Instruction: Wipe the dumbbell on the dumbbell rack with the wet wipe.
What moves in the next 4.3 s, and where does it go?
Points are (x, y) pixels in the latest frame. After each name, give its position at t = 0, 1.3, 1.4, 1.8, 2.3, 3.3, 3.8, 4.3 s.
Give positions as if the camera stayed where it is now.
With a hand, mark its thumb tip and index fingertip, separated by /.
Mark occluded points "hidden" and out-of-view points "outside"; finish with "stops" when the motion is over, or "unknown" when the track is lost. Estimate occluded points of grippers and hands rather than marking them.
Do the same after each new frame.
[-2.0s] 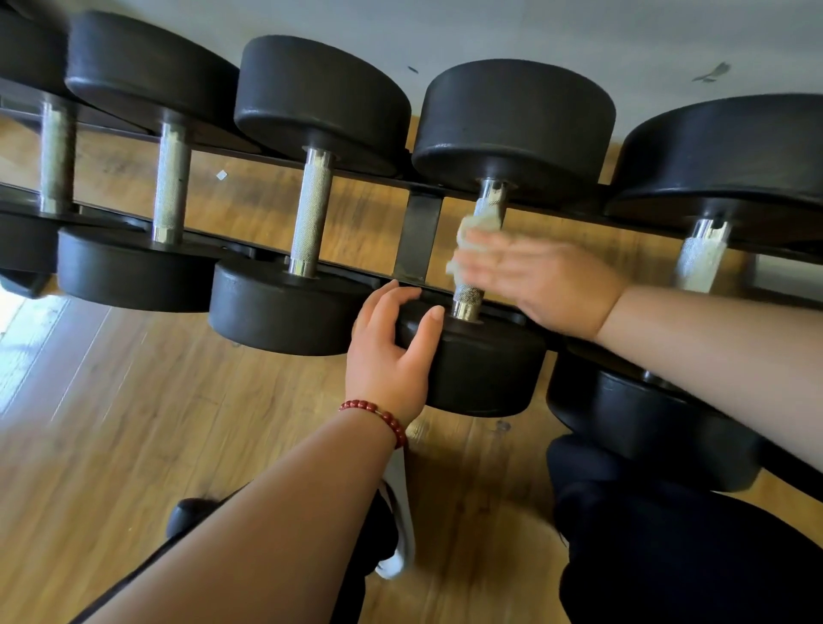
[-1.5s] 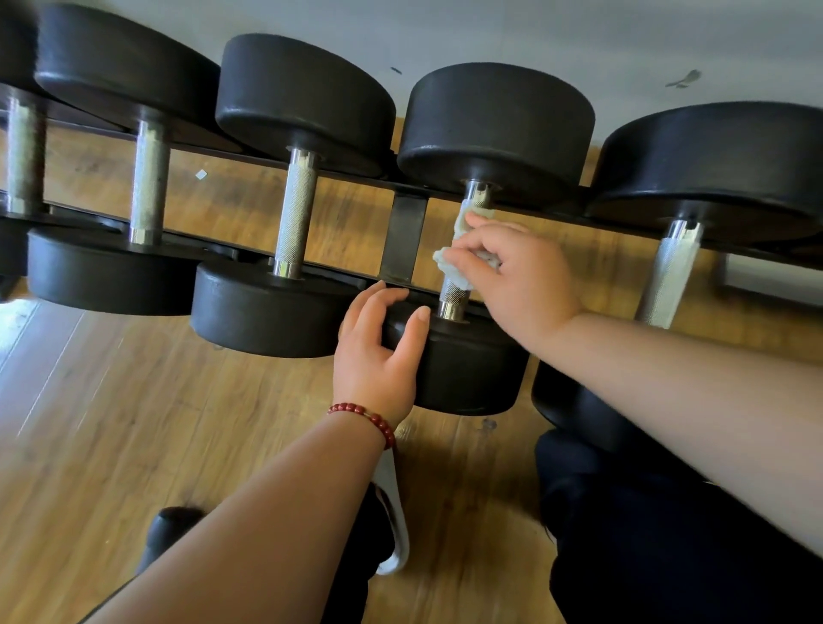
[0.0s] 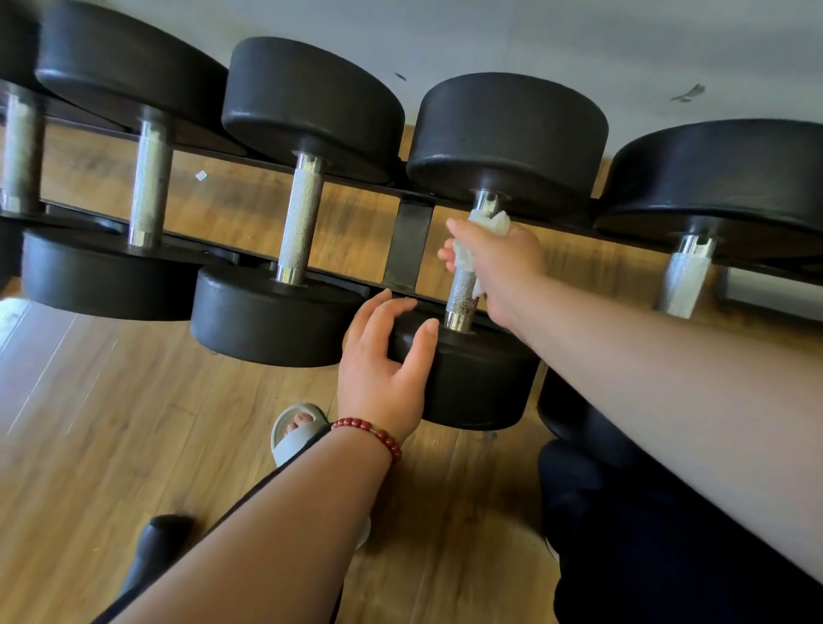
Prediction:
crumpled white wet wipe: (481, 239) (475, 270) (472, 289) (475, 296) (474, 289) (465, 318) (446, 295) (459, 269)
right hand: (447, 221)/(459, 228) (432, 254)/(439, 257) (428, 281)/(434, 280) (424, 301)/(445, 289) (459, 292)/(475, 240) (479, 302)/(442, 297) (475, 317)/(442, 311) (480, 270)/(451, 255)

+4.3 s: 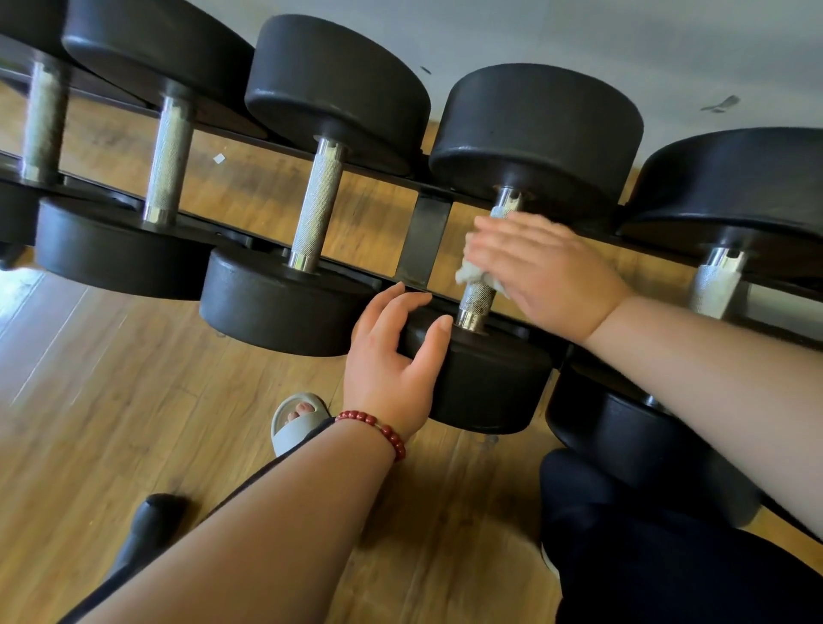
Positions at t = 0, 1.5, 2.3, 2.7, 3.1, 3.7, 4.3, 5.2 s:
crumpled white wet wipe: (476, 268) (480, 261) (423, 370) (388, 294) (277, 244) (230, 197) (288, 209) (284, 205)
left hand: (444, 318)/(435, 292) (443, 314)/(429, 286) (358, 406)/(342, 327) (342, 329)/(327, 287) (200, 269)/(209, 222) (99, 181)/(137, 148) (205, 214)/(223, 208) (219, 236)/(256, 227)
right hand: (498, 270)/(469, 252) (521, 309)/(473, 277) (475, 399)/(426, 344) (434, 325)/(388, 276) (336, 270)/(286, 222) (281, 247)/(237, 181) (315, 249)/(288, 196) (311, 211)/(277, 168)

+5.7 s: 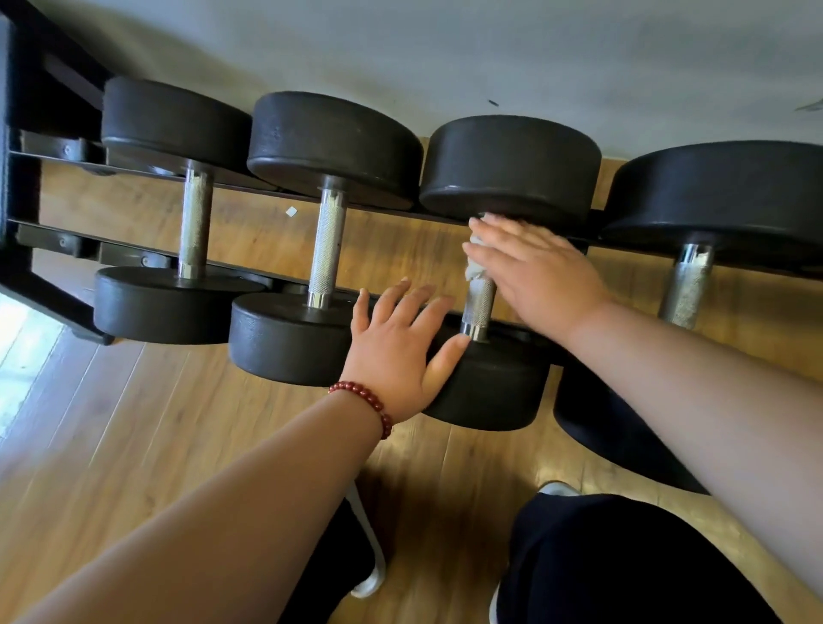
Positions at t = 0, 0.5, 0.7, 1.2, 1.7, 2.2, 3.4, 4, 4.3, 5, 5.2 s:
crumpled white wet wipe: (477, 261) (482, 267) (478, 259) (477, 293) (476, 260) (471, 292) (466, 294) (478, 270) (475, 261) (506, 272) (503, 264)
left hand: (461, 331)/(451, 294) (459, 336)/(458, 307) (458, 335)/(455, 307) (443, 344)/(433, 306) (424, 336)/(437, 312) (424, 336)/(438, 313) (427, 337)/(427, 303) (425, 337)/(429, 303) (425, 338)/(429, 304) (431, 317)/(427, 287) (437, 304)/(432, 274)
right hand: (500, 277)/(469, 241) (491, 312)/(452, 285) (503, 274)/(470, 246) (500, 311)/(458, 295) (485, 290)/(463, 268) (486, 303)/(457, 287) (496, 322)/(453, 313) (498, 292)/(460, 281) (498, 276)/(465, 252) (480, 267)/(489, 256) (474, 253)/(494, 247)

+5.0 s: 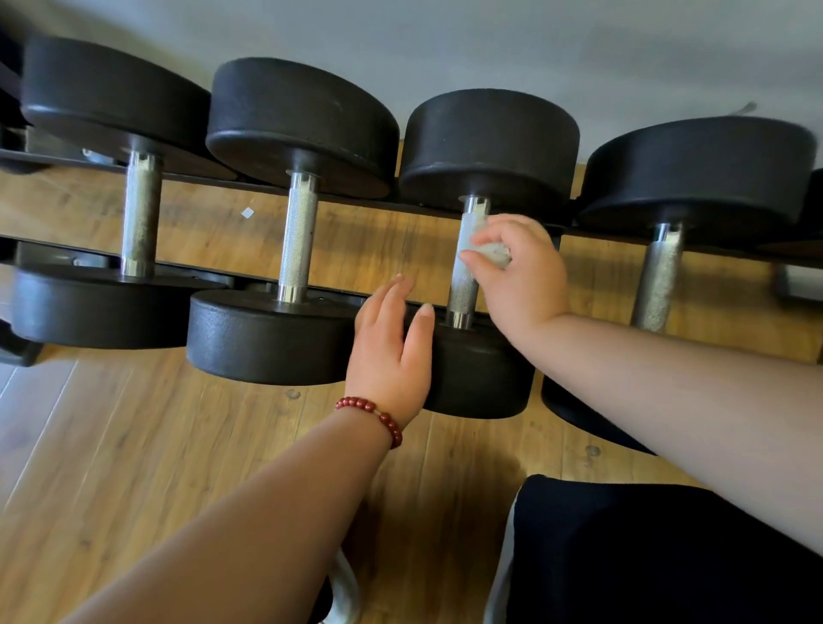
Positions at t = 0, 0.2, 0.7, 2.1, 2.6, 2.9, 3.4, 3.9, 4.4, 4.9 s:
crumpled white wet wipe: (492, 253) (486, 248) (470, 266) (472, 236) (472, 238) (463, 254) (466, 244) (472, 258) (469, 265) (471, 301)
right hand: (466, 249)/(473, 238) (458, 236)/(474, 232) (464, 238)/(472, 223) (442, 200)/(451, 218) (427, 226)/(455, 225) (466, 214)/(463, 222) (442, 227)/(446, 226) (437, 226)/(446, 238) (427, 244)/(437, 253) (427, 290)/(433, 286)

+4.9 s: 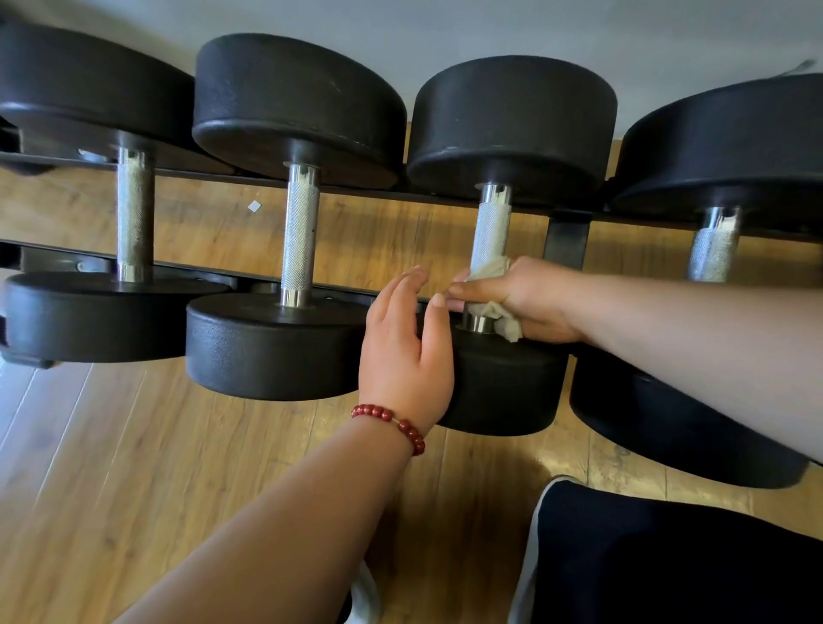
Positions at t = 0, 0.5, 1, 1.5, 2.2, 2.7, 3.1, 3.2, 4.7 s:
crumpled white wet wipe: (492, 301) (487, 299) (489, 297) (523, 273) (467, 263) (433, 255) (433, 245) (438, 244) (510, 237)
left hand: (434, 294)/(428, 266) (434, 295)/(426, 264) (434, 295)/(428, 266) (417, 276)/(419, 248) (435, 249)/(451, 250) (413, 221)/(440, 230) (434, 221)/(449, 216) (439, 214)/(454, 216) (490, 195)/(497, 213)
right hand: (443, 291)/(449, 285) (435, 276)/(449, 271) (440, 289)/(457, 279) (496, 209)/(490, 200) (470, 206)/(470, 193) (463, 212)/(432, 243) (451, 238)/(448, 219) (450, 240)/(453, 222) (496, 292)/(487, 302)

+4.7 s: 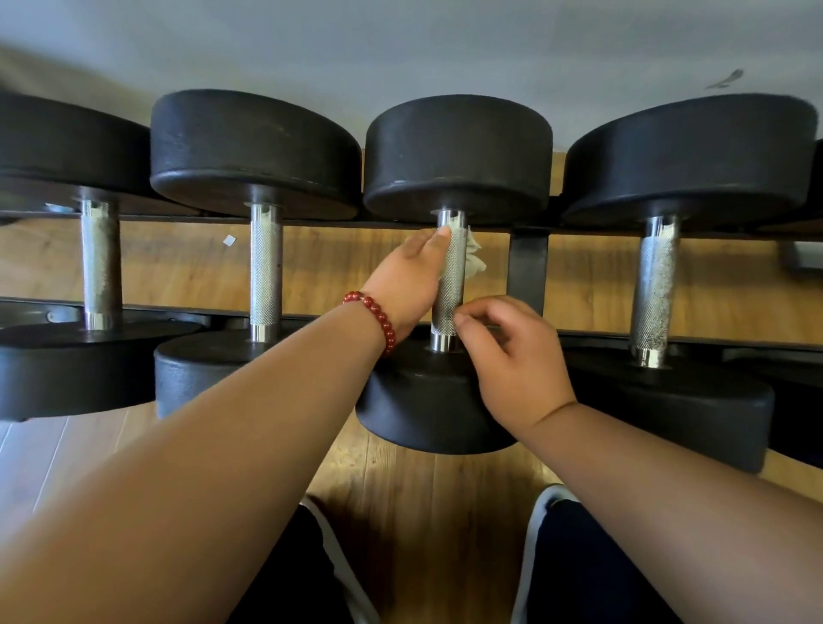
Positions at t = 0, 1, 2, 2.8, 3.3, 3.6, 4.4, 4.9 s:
crumpled white wet wipe: (468, 257) (459, 246) (449, 240) (444, 249) (451, 250) (451, 259) (445, 282) (441, 256)
left hand: (444, 220)/(455, 235) (480, 202)/(462, 244) (489, 237)/(480, 243) (484, 233)/(457, 242) (489, 226)/(485, 237) (483, 234)/(478, 246) (482, 272)/(473, 271) (432, 228)/(445, 233)

